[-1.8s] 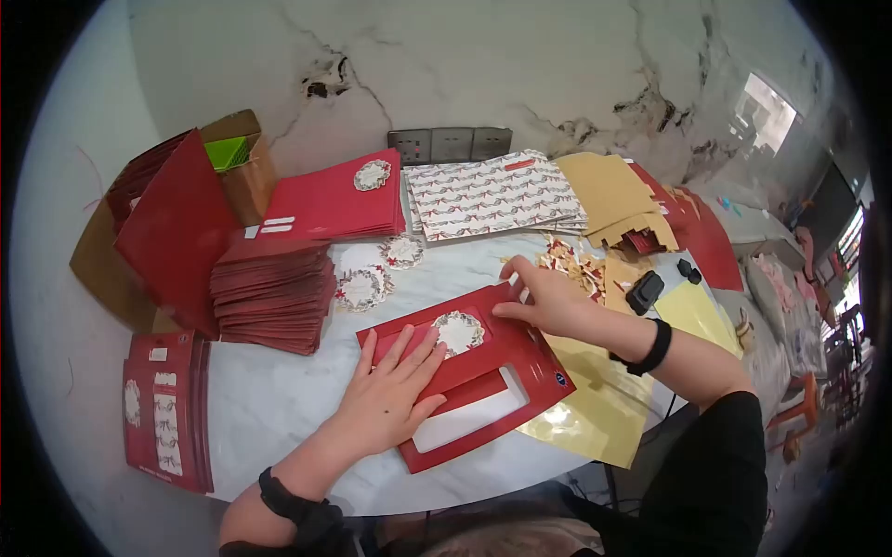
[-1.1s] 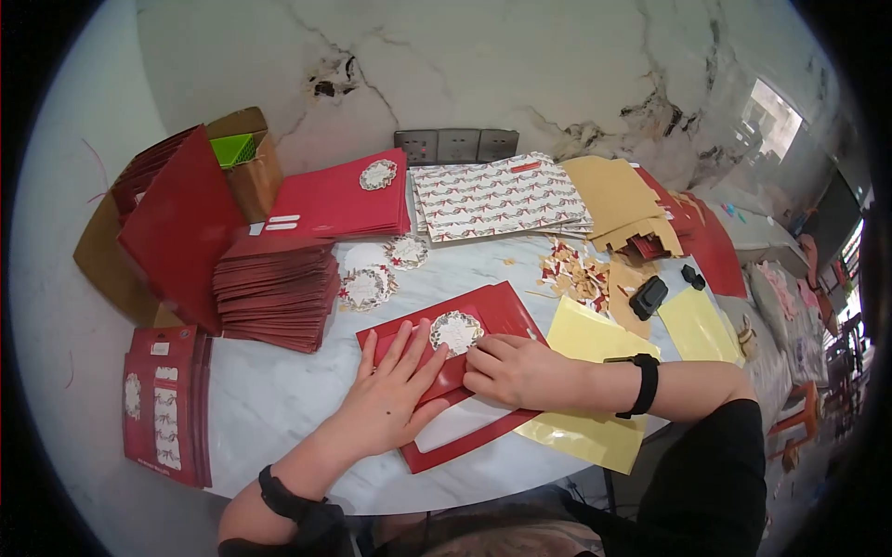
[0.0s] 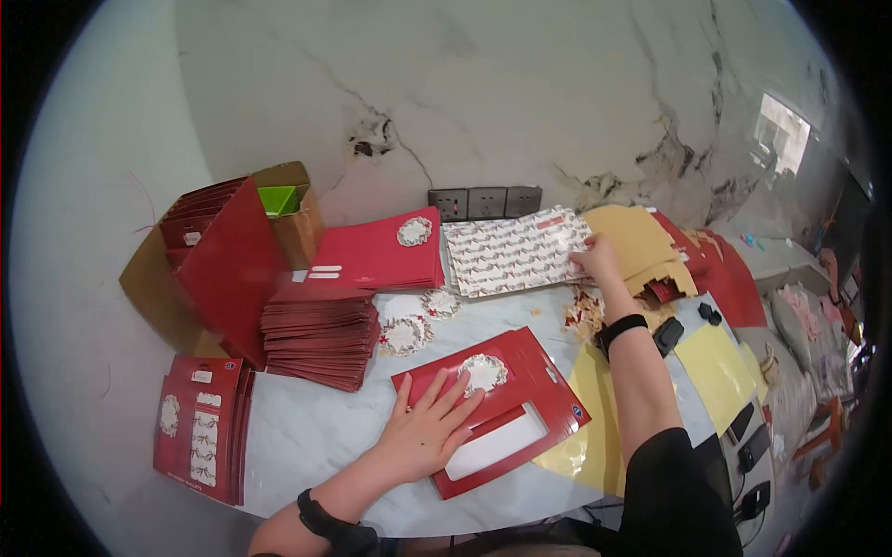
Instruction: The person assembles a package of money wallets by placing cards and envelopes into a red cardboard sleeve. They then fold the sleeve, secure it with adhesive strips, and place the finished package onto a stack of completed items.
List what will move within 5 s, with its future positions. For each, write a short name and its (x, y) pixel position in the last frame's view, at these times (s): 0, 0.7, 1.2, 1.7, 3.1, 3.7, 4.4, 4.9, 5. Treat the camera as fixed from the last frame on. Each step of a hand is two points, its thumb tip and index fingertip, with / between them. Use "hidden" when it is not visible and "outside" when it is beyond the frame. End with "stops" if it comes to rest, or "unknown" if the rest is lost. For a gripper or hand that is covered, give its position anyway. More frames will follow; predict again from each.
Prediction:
white card with red bow pattern: (519, 249) (406, 265) (396, 311) (375, 310) (405, 372) (294, 344) stops
bunch of red envelopes: (318, 294) (318, 294) (318, 294) (318, 294) (318, 294) (321, 290) (320, 285) (325, 269) (326, 254)
left hand: (465, 431)/(477, 391) (389, 365)/(350, 315) (369, 375)/(364, 327) (353, 345)/(360, 318) (384, 360)/(404, 341) (270, 334)/(286, 309) (273, 330)/(287, 313) (276, 331)/(282, 315) (275, 332)/(280, 314)
right hand: (569, 255)/(585, 244) (524, 265)/(514, 238) (478, 282)/(469, 265) (464, 292)/(465, 258) (430, 325)/(451, 325) (346, 299)/(350, 295) (352, 313)/(348, 302) (351, 289)/(353, 280) (352, 257)/(347, 247)

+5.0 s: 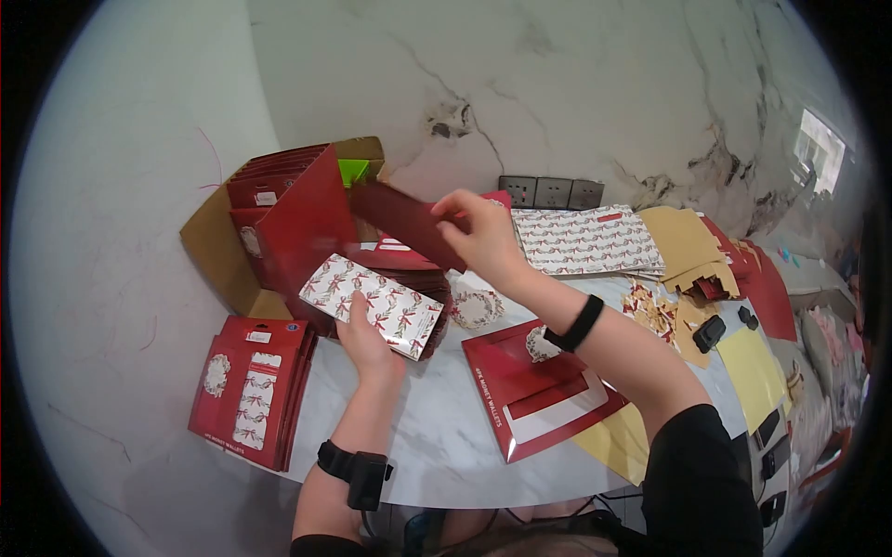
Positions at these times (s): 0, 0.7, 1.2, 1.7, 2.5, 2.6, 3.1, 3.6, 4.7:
white card with red bow pattern: (372, 305) (410, 333) (411, 337) (380, 299) (404, 310) (404, 309) (411, 312) (419, 314) (457, 372)
bunch of red envelopes: (408, 223) (424, 274) (434, 273) (436, 283) (452, 297) (453, 297) (462, 295) (473, 296) (455, 302)
left hand: (353, 292)/(357, 277) (376, 285)/(398, 267) (395, 291)/(398, 270) (400, 292)/(408, 272) (435, 300)/(438, 285) (435, 300)/(436, 285) (444, 307)/(442, 287) (455, 315)/(448, 291) (456, 314)/(442, 293)
right hand: (445, 223)/(440, 213) (466, 280)/(449, 270) (480, 264)/(482, 263) (482, 272)/(487, 269) (500, 310)/(508, 295) (502, 311)/(509, 301) (507, 302)/(505, 296) (519, 301)/(521, 290) (494, 323)/(513, 313)

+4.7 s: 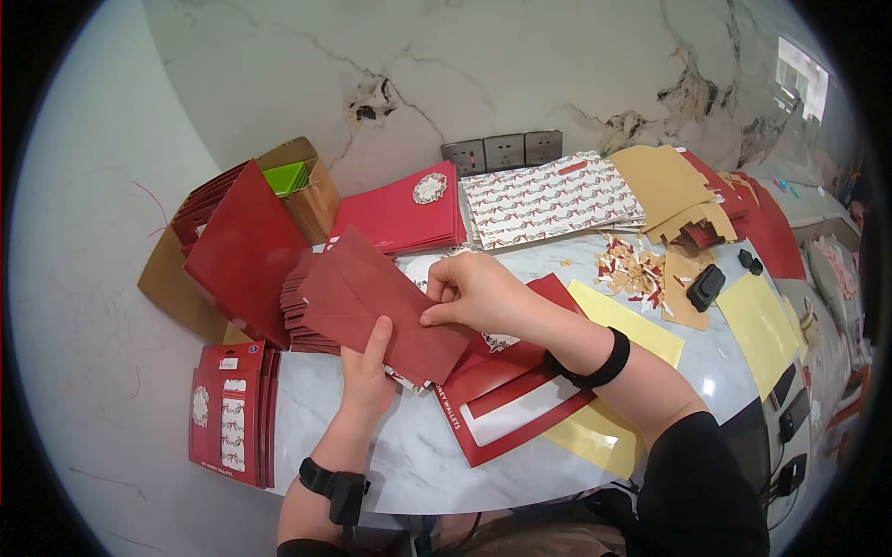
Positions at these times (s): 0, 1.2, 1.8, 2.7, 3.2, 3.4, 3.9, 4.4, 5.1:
white card with red bow pattern: (399, 379) (331, 326) (385, 323) (462, 316) (461, 308) (461, 307) (444, 298) (405, 293) hidden
bunch of red envelopes: (379, 305) (385, 313) (448, 254) (457, 241) (444, 237) (444, 237) (424, 234) (377, 241) (436, 188)
white card with red bow pattern: (549, 198) (549, 198) (549, 198) (550, 189) (513, 156) (506, 164) (513, 150) (463, 182) (480, 292)
left hand: (382, 318)/(373, 293) (368, 312)/(366, 293) (444, 243)/(441, 224) (460, 257)/(412, 221) (447, 255)/(435, 224) (448, 255)/(438, 224) (426, 248)/(411, 219) (351, 203)/(386, 187) (423, 264)/(419, 225)
right hand: (428, 321)/(448, 306) (431, 315)/(436, 305) (476, 230)/(477, 211) (579, 206)/(572, 208) (576, 183)/(555, 157) (571, 186)/(542, 162) (580, 171)/(567, 171) (562, 170)/(544, 157) (536, 209)/(503, 198)

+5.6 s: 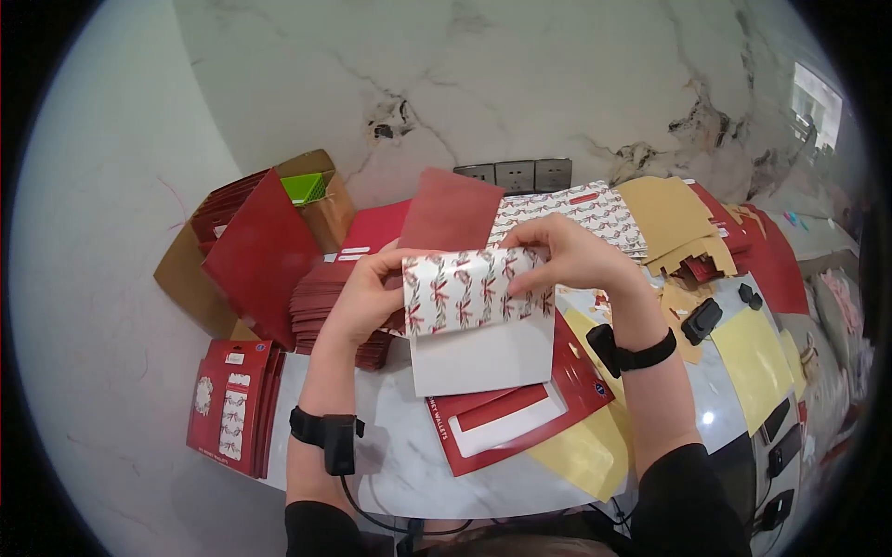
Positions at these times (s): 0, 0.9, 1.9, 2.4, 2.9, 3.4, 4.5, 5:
bunch of red envelopes: (449, 223) (447, 223) (436, 202) (435, 261) (461, 180) (462, 172) (468, 212) (465, 226)
white card with red bow pattern: (479, 306) (458, 271) (469, 250) (478, 198) (448, 234) (454, 234) (480, 256) (479, 266)
left hand: (427, 294)/(440, 263) (372, 244)/(413, 248) (414, 262)/(415, 246) (378, 221)/(440, 231) (428, 254)/(419, 220) (429, 261)/(395, 213) (459, 280)/(451, 240) (472, 302)/(453, 268)
right hand: (513, 297)/(509, 268) (500, 250)/(499, 248) (513, 235)/(510, 212) (527, 224)/(510, 214) (493, 210)/(509, 177) (493, 244)/(469, 195) (485, 275)/(477, 245) (493, 300)/(482, 276)

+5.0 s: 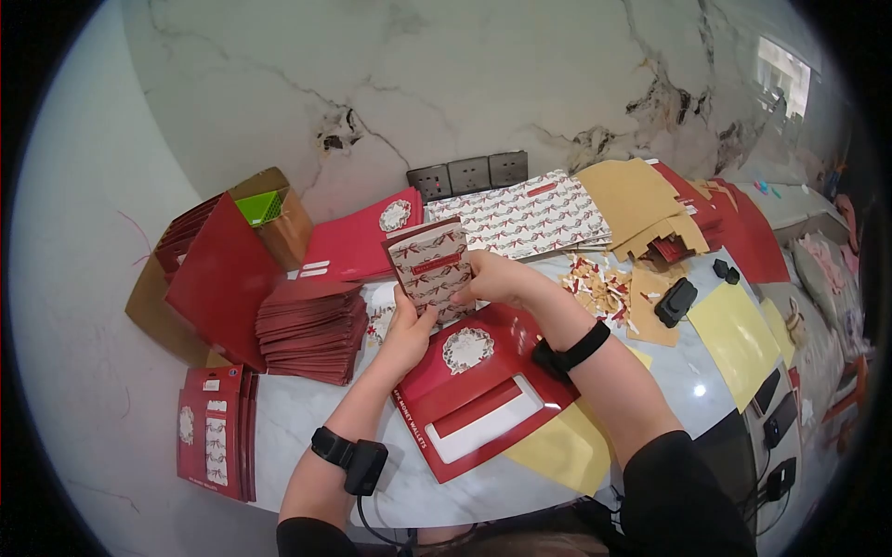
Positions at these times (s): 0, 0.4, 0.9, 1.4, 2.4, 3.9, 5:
bunch of red envelopes: (418, 231) (416, 229) (426, 167) (431, 244) (354, 246) (590, 310) (568, 318)
white card with red bow pattern: (432, 272) (427, 268) (433, 240) (451, 271) (376, 289) (607, 338) (573, 354)
left hand: (432, 308)/(411, 275) (424, 306)/(406, 271) (435, 296)/(425, 265) (416, 320)/(420, 290) (341, 323)/(359, 300) (466, 410)/(491, 383) (471, 409)/(498, 391)
right hand: (452, 303)/(440, 280) (453, 302)/(442, 284) (454, 277)/(445, 260) (485, 233)/(481, 226) (421, 245)/(431, 230) (629, 303)/(610, 280) (587, 334)/(576, 319)

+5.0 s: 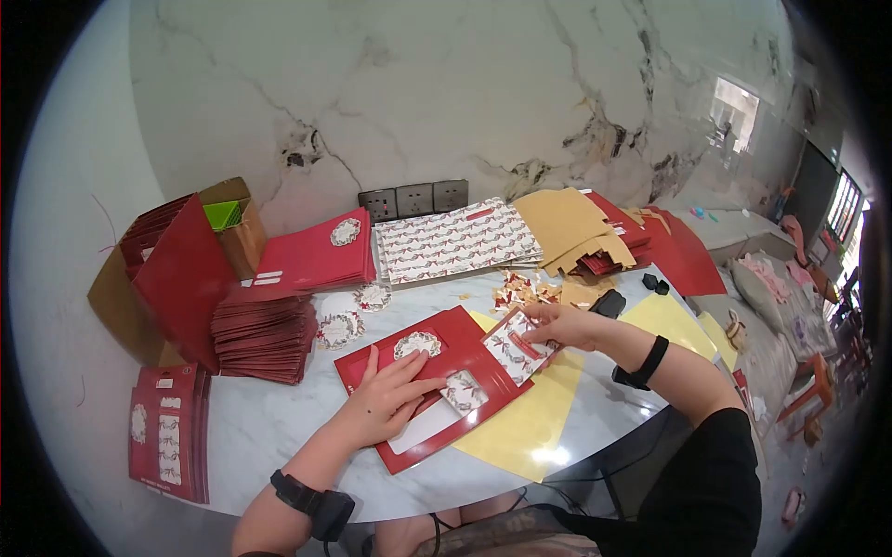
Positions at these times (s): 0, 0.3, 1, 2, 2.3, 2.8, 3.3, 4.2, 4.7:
red cardboard sleeve with windows: (429, 386) (431, 382) (432, 388) (390, 305) (381, 303) (383, 301) (377, 296) (363, 291) (357, 287)
white card with red bow pattern: (509, 355) (468, 396) (433, 417) (384, 343) (379, 347) (386, 348) (382, 339) (378, 339) (372, 331)
left hand: (417, 402)/(441, 383) (418, 402)/(443, 383) (418, 403)/(439, 388) (319, 315)/(344, 308) (290, 312)/(327, 301) (322, 318)/(327, 305) (358, 343)/(331, 306) (347, 337)/(320, 304) (340, 326)/(313, 298)
right hand: (521, 336)/(510, 325) (509, 366)/(503, 359) (502, 384)/(502, 379) (465, 310)/(451, 313) (462, 312)/(446, 314) (460, 301)/(448, 304) (434, 311)/(431, 290) (416, 302)/(422, 290) (409, 299)/(426, 264)

